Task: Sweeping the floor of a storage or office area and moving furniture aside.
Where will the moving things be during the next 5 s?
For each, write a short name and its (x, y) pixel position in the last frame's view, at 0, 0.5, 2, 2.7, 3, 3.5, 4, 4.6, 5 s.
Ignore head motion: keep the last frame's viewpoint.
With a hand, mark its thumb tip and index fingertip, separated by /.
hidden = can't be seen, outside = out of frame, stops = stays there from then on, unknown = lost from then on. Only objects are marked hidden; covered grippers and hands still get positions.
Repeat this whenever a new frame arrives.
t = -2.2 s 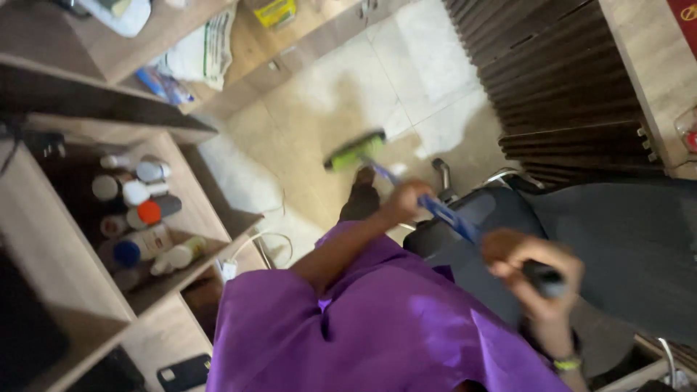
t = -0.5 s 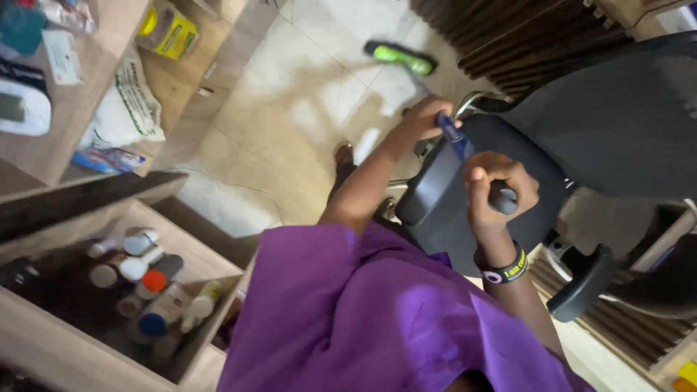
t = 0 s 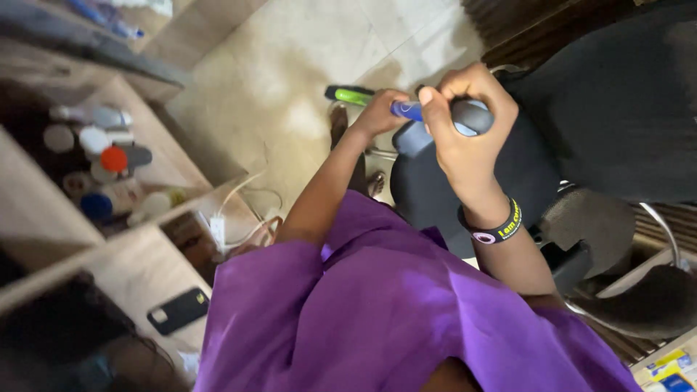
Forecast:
broom with blue handle and green head: (401, 109) (379, 123) (261, 233) (173, 226) (184, 222) (181, 244) stops
black office chair: (528, 158) (528, 158) (528, 158) (528, 158) (528, 158) (528, 158) (528, 165) (526, 169) (514, 171)
left hand: (414, 115)/(404, 112) (389, 147)/(377, 137) (254, 261)/(254, 258) (182, 249)/(177, 254) (190, 256)/(156, 271) (335, 226)/(324, 215) (463, 198)/(464, 184) (452, 170)/(472, 123) (432, 190)/(438, 140)
right hand: (429, 87)/(445, 104) (364, 193)/(383, 199) outside (75, 357)/(37, 352) (152, 303)/(125, 297) (362, 218)/(355, 211) (574, 255)/(591, 257) (562, 278)/(577, 278) (554, 277)/(578, 284)

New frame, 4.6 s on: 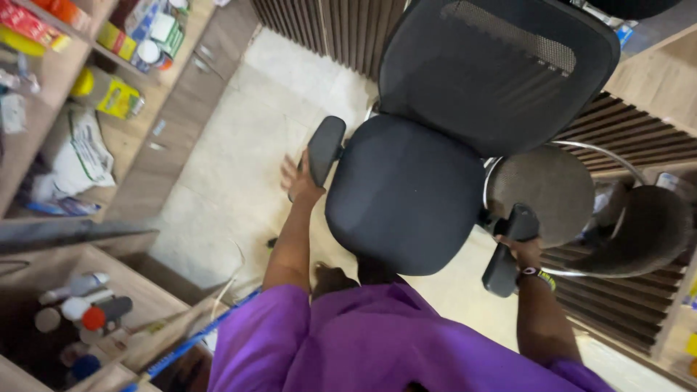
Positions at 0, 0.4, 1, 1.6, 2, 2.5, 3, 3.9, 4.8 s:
black office chair: (430, 158) (407, 172) (333, 164) (260, 147) (209, 157) (182, 155) (170, 153) (184, 158) (189, 162)
round grey and chrome bar stool: (547, 194) (547, 194) (547, 194) (547, 194) (547, 194) (547, 194) (547, 194) (547, 194) (562, 194)
left hand: (321, 191)/(308, 148) (315, 215)/(290, 173) (273, 246)/(230, 217) (238, 255)/(191, 250) (198, 257)/(156, 242) (163, 263)/(119, 247) (140, 261)/(104, 244) (230, 242)/(227, 238) (447, 235)/(452, 232)
right hand: (496, 237)/(517, 231) (486, 240)/(517, 236) (448, 204)/(472, 183) (369, 136)/(380, 95) (325, 126)/(299, 91) (280, 120)/(253, 88) (249, 112)/(217, 79) (294, 210)/(282, 193) (598, 275)/(605, 270)

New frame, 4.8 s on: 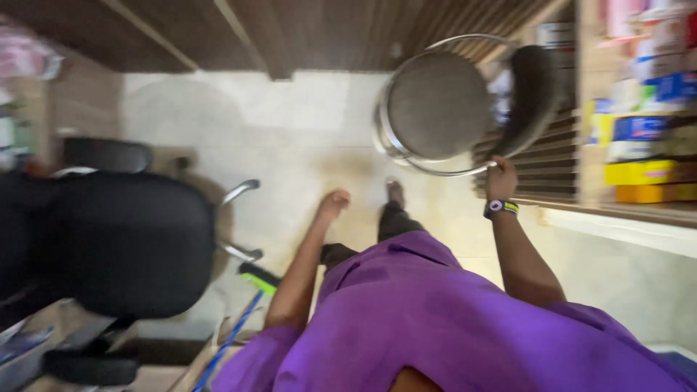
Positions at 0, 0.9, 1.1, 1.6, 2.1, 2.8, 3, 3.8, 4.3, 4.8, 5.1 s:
round grey and chrome bar stool: (439, 106) (435, 86) (409, 89) (328, 118) (244, 123) (169, 82) (158, 78) (149, 93) (145, 98) (149, 94) (149, 94)
left hand: (350, 198)/(354, 193) (452, 144)/(446, 145) (442, 114)/(435, 120) (281, 137)/(292, 123) (209, 153)/(216, 143) (108, 81)/(119, 77) (65, 69)/(84, 71) (132, 101)/(138, 102) (124, 106)/(126, 104) (206, 193)/(204, 192) (253, 291)/(249, 286)
right hand: (491, 167)/(495, 159) (508, 124)/(508, 123) (468, 132)/(471, 119) (361, 136)/(341, 112) (236, 89)/(208, 90) outside outside (12, 15)/outside (36, 39)/(4, 25) (201, 177)/(200, 181) (186, 252)/(188, 252)

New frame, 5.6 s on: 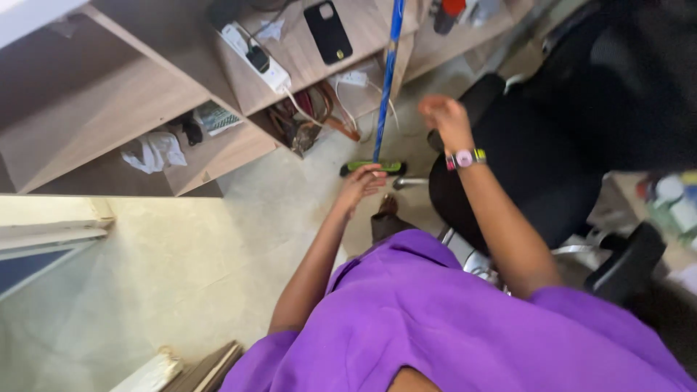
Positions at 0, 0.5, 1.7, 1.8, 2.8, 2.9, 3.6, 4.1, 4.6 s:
broom with blue handle and green head: (392, 54) (403, 46) (341, 236) (323, 271) (303, 333) (305, 339) (285, 378) (356, 318) outside
left hand: (372, 174)/(378, 168) (327, 148)/(334, 143) (330, 226)/(322, 215) (305, 266)/(296, 257) (281, 340)/(277, 332) (281, 347)/(280, 345) outside/(263, 390) (345, 328)/(347, 323) outside
right hand: (429, 109)/(429, 104) outside (244, 268)/(249, 275) (206, 338)/(211, 344) outside outside outside outside outside

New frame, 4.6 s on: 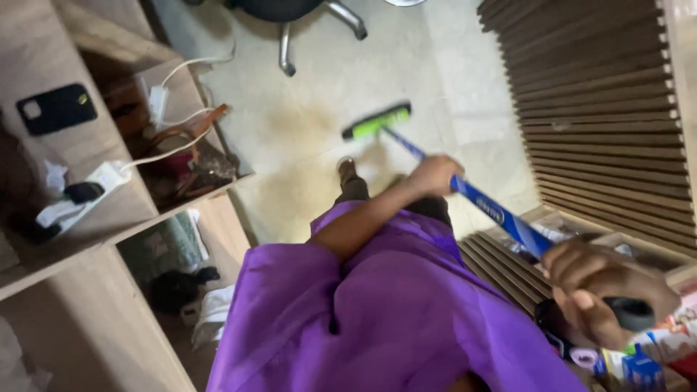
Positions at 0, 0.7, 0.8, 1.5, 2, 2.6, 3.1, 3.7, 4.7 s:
broom with blue handle and green head: (460, 185) (550, 186) (561, 184) (607, 161) (650, 138) (658, 202) (575, 198) (536, 271) (592, 328)
left hand: (455, 180)/(451, 175) (539, 189)/(528, 181) (551, 187)/(540, 181) (608, 154)/(590, 145) (642, 137)/(633, 133) (634, 204)/(635, 196) (557, 197)/(564, 190) (524, 263)/(526, 259) (578, 318)/(596, 314)
right hand: (564, 284)/(567, 286) outside outside outside outside outside outside outside outside

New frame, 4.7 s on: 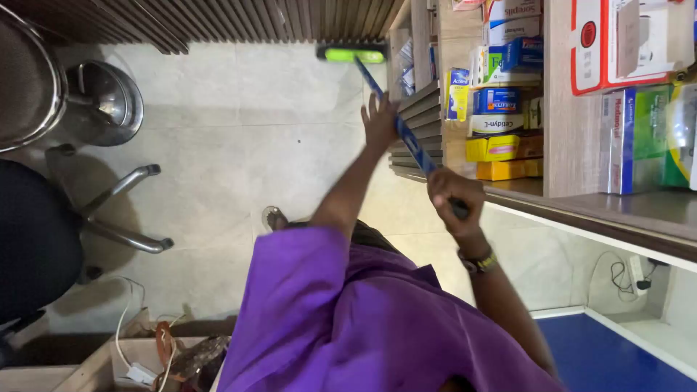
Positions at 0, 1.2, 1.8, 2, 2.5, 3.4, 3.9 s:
broom with blue handle and green head: (402, 128) (311, 152) (351, 205) (370, 168) (475, 138) (482, 141) (482, 141)
left hand: (404, 126)/(400, 109) (303, 157)/(291, 148) (337, 239)/(328, 233) (363, 213)/(356, 192) (475, 176)/(482, 161) (397, 248)/(440, 231) (364, 284)/(405, 277)
right hand: (432, 201)/(442, 209) (270, 255)/(286, 260) (307, 354)/(332, 333) (370, 275)/(403, 267) (648, 208)/outside (406, 259)/(447, 270) (365, 316)/(401, 335)

